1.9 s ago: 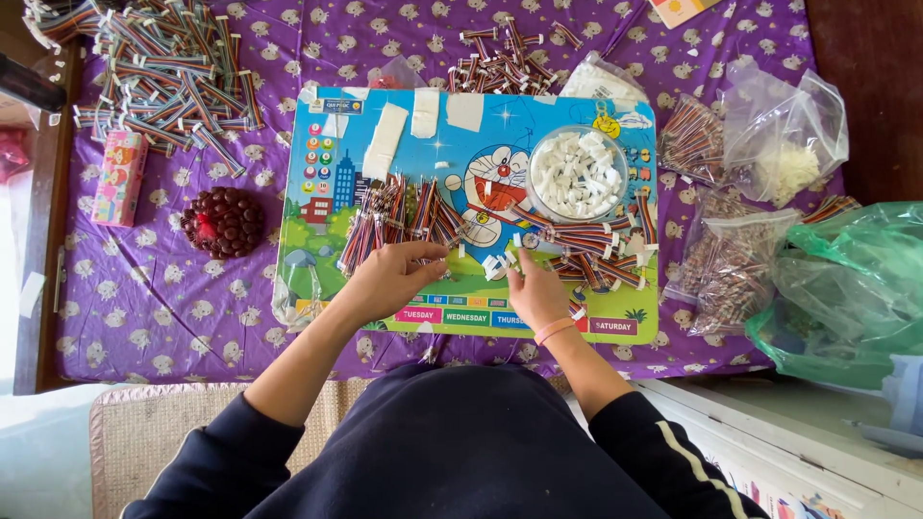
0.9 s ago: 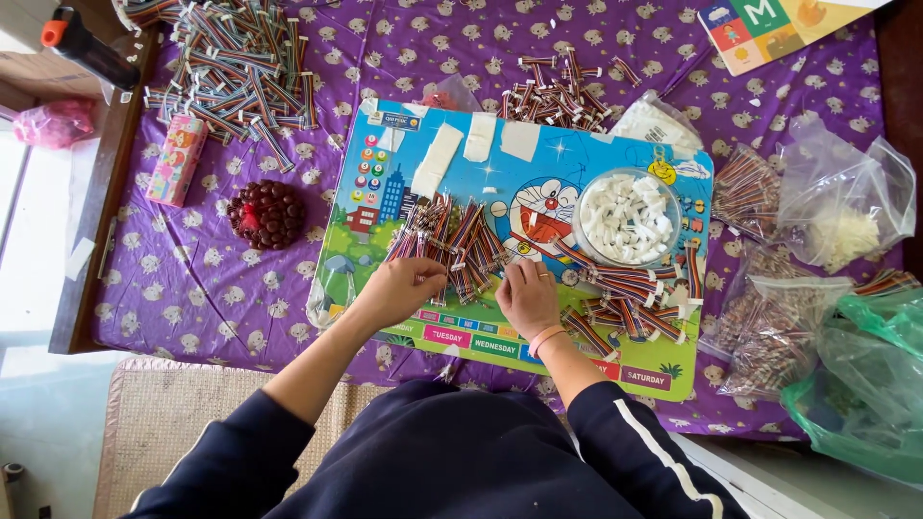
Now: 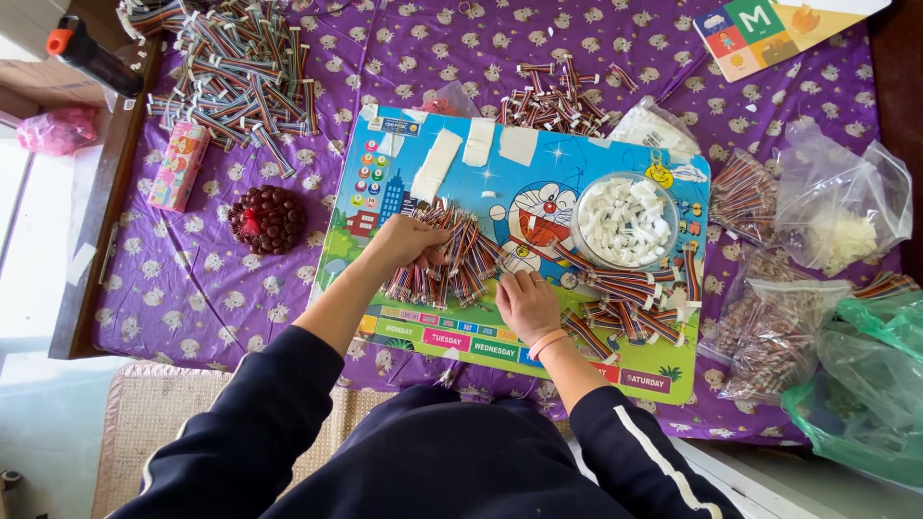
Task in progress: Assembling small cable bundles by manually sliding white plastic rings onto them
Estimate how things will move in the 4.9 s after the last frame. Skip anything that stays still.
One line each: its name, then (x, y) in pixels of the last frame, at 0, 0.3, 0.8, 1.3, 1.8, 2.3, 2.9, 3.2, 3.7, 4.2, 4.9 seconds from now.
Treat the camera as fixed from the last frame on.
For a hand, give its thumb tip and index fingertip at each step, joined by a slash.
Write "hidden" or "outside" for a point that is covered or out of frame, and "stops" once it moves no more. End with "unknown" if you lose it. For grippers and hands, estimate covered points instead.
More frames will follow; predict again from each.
multicolored ribbon cable: hidden hidden (430, 239) (431, 237) (436, 239) (485, 228) (479, 246) (475, 253) (477, 302) (452, 369) (441, 342)
handful of white plastic connectors: hidden hidden hidden (607, 212) (593, 229) (512, 269) hidden hidden hidden hidden (522, 313)
left hand: (443, 235)/(439, 247) (433, 247)/(432, 261) (426, 239)/(427, 255) (423, 239)/(423, 253) (436, 247)/(439, 259) (489, 251)/(487, 254) (486, 240)/(493, 250) (473, 220)/(484, 226) (502, 274)/(510, 281) (477, 330)/(482, 338) (471, 328)/(473, 333)
right hand: (497, 285)/(505, 292) (525, 251)/(533, 245) (590, 215)/(605, 212) (601, 204)/(605, 201) (596, 204)/(592, 210) (514, 233)/(498, 234) (485, 270)/(485, 271) (484, 283)/(484, 286) (488, 250)/(489, 253) (483, 367)/(515, 381) (506, 287)/(517, 290)

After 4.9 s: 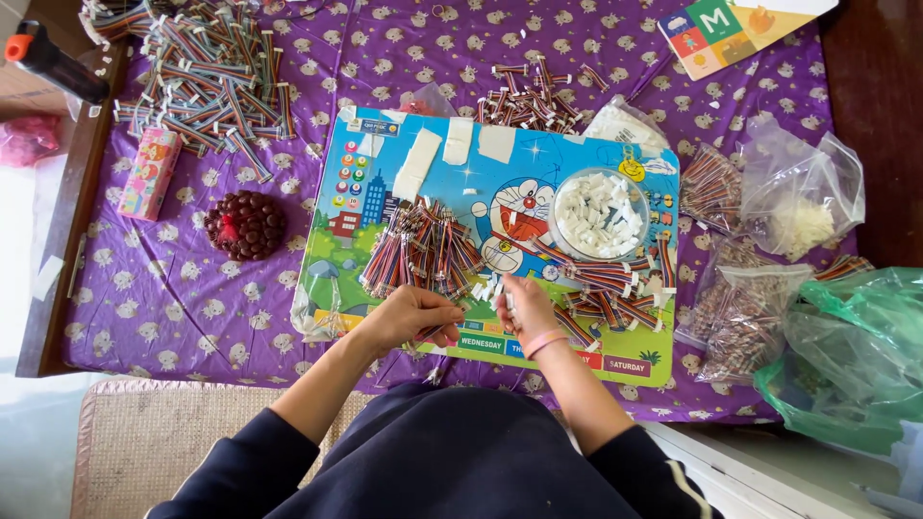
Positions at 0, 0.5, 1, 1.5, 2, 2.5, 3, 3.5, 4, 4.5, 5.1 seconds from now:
multicolored ribbon cable: (433, 330) (453, 314) (458, 300) (449, 306) (449, 313) (451, 310) (471, 293) (479, 287) (547, 287) hidden hidden
handful of white plastic connectors: (509, 301) (515, 307) (534, 300) hidden hidden hidden hidden hidden hidden hidden hidden
left hand: (462, 316)/(463, 321) (493, 297)/(501, 298) (501, 303)/(508, 307) (499, 305)/(502, 309) (500, 313)/(503, 320) (495, 311)/(499, 315) (494, 299)/(497, 308) (495, 288)/(503, 307) (448, 243)/(447, 256) (447, 263)/(425, 264) (461, 256)/(466, 269)
right hand: (494, 276)/(504, 280) (502, 300)/(489, 282) (511, 298)/(498, 276) (520, 288)/(508, 280) (521, 296)/(508, 284) (513, 305)/(505, 292) (499, 297)/(500, 287) (505, 290)/(507, 279) (575, 287)/(573, 282) (538, 270)/(536, 271) (468, 270)/(468, 276)

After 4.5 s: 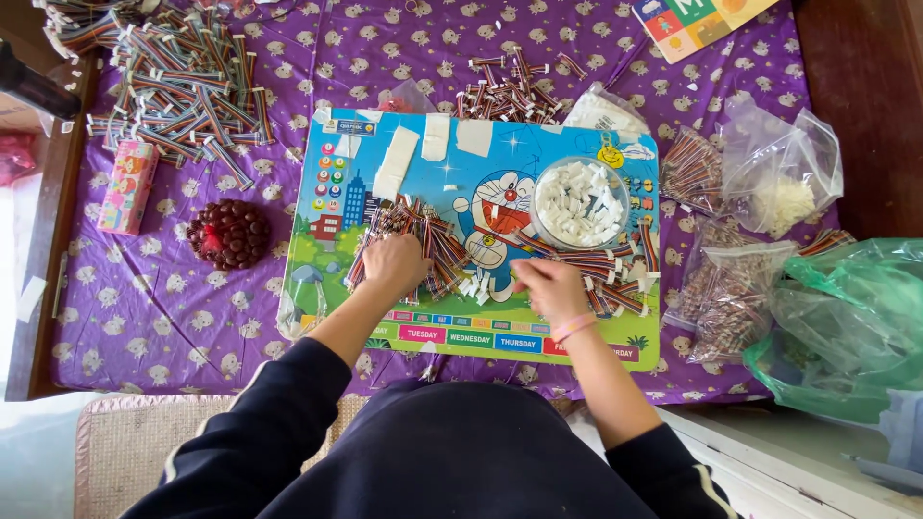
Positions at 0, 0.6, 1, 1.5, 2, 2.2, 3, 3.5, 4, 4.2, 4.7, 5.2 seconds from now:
multicolored ribbon cable: hidden (437, 248) (430, 249) (438, 262) (443, 271) (453, 311) (440, 329) (435, 326) (430, 316) (427, 316) (422, 315) (437, 306)
left hand: (429, 262)/(407, 265) (440, 254)/(446, 267) (446, 270)/(456, 289) (452, 259)/(459, 265) (440, 237)/(455, 241) (466, 269)/(479, 279) (470, 299)/(469, 320) (469, 296)/(470, 315) (465, 280)/(470, 304) (463, 278)/(471, 296) (453, 282)/(464, 285) (463, 300)/(475, 301)
right hand: (518, 264)/(517, 265) (447, 268)/(448, 275) (446, 282)/(442, 284) (438, 293)/(449, 306) (458, 295)/(459, 305) (469, 254)/(467, 271) (451, 274)/(449, 271) (455, 268)/(453, 269) (474, 252)/(474, 281) (470, 249)/(477, 295) (490, 281)/(474, 263) (482, 292)/(469, 279)

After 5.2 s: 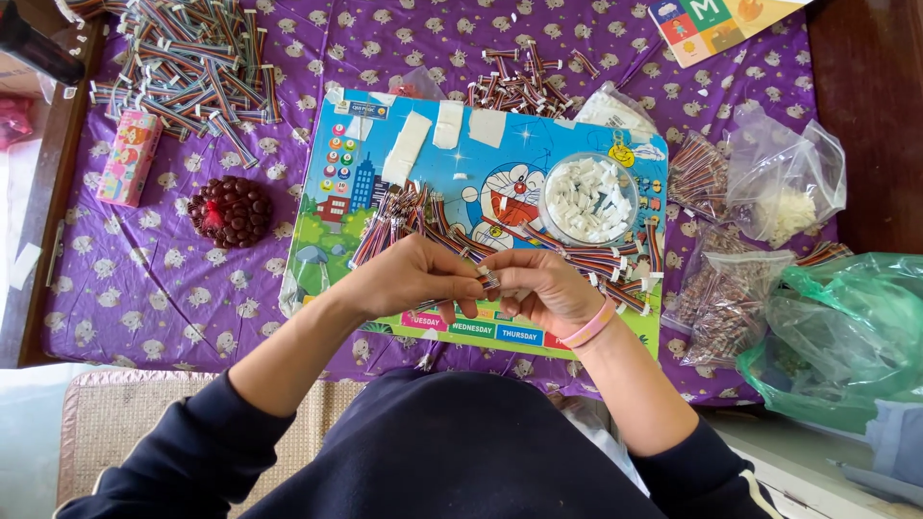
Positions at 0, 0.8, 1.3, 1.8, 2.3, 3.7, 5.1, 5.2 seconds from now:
multicolored ribbon cable: (447, 293) (429, 281) (429, 280) (429, 281) (455, 274) (566, 272) hidden hidden
left hand: (476, 288)/(487, 290) (473, 283)/(478, 283) (473, 283)/(478, 285) (472, 282)/(477, 283) (476, 276)/(481, 286) (450, 224)/(449, 228) (446, 255)/(451, 254) (453, 254)/(452, 255)
right hand: (492, 282)/(479, 269) (499, 272)/(489, 259) (502, 274)/(490, 261) (500, 274)/(490, 263) (483, 275)/(484, 264) (583, 275)/(585, 270) (482, 261)/(475, 266) (477, 256)/(467, 271)

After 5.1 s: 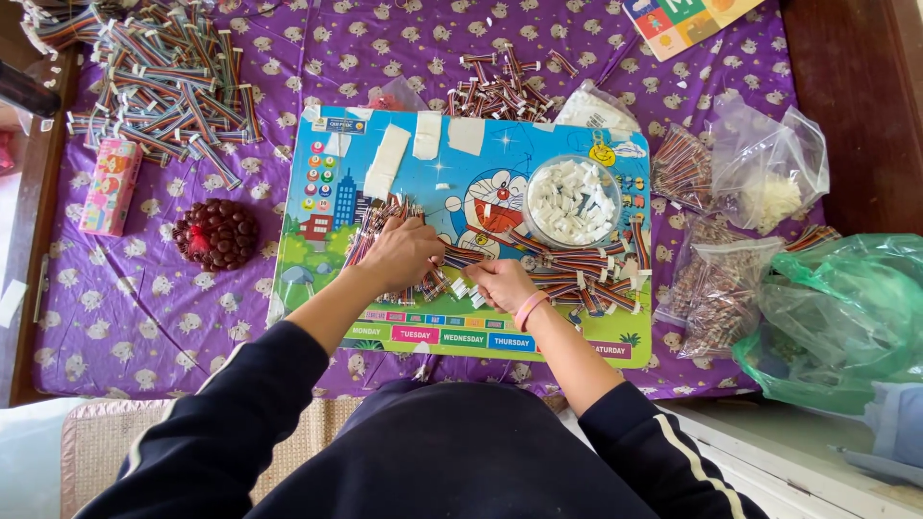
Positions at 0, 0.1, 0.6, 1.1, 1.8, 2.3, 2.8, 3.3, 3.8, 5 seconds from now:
multicolored ribbon cable: (459, 255) (460, 255) (439, 243) (438, 255) (450, 301) (434, 292) (430, 312) (427, 307) (419, 296) (419, 299)
left hand: (432, 265)/(437, 264) (438, 264)/(437, 264) (451, 261)/(452, 253) (443, 225)/(456, 229) (477, 275)/(483, 288) (470, 259)/(474, 267) (470, 292)/(478, 300) (471, 285)/(480, 290) (461, 286)/(467, 293) (462, 295)/(469, 301)
right hand: (468, 269)/(462, 274) (462, 265)/(454, 280) (452, 267)/(447, 273) (463, 265)/(456, 271) (473, 245)/(472, 255) (474, 237)/(466, 240) (478, 271)/(464, 256) (478, 275)/(467, 259) (491, 274)/(479, 265) (488, 290)/(477, 277)

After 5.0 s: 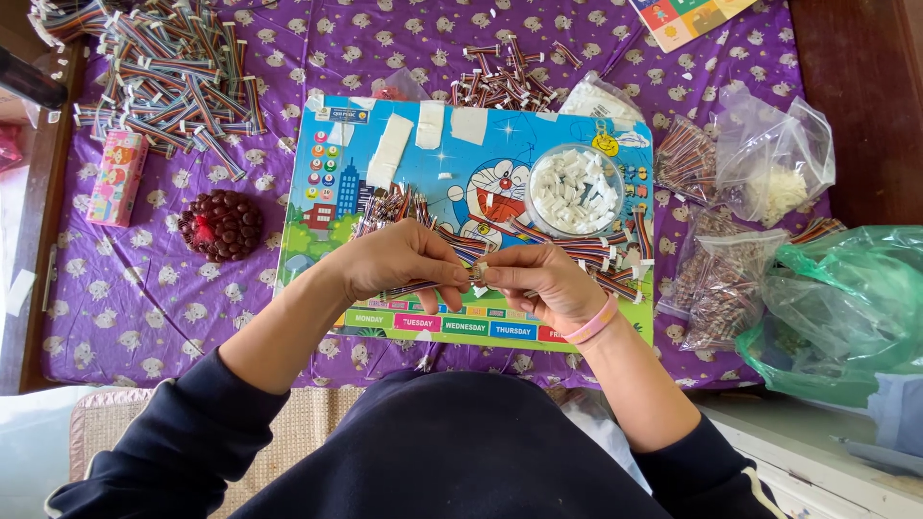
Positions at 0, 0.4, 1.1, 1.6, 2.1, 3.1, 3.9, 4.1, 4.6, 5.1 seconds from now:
multicolored ribbon cable: (423, 284) (442, 280) (442, 276) (452, 272) (453, 282) hidden hidden hidden hidden hidden
multicolored ribbon cable: hidden hidden hidden hidden hidden hidden (447, 218) (445, 224) (448, 223) (456, 239)
left hand: (465, 280)/(472, 286) (468, 286)/(475, 293) (469, 251)/(475, 274) (470, 266)/(477, 284) (469, 275)/(467, 299) (422, 255)/(409, 258) (469, 246)/(464, 264) (476, 240)/(477, 250) (468, 233)/(456, 257) (456, 199)/(471, 207)
right hand: (491, 276)/(480, 263) (481, 279)/(476, 268) (489, 270)/(485, 260) (483, 275)/(482, 264) (476, 281)/(477, 273) (498, 264)/(496, 267) (464, 266)/(462, 276) (467, 271)/(467, 285) (473, 261)/(472, 279) (475, 262)/(476, 293)

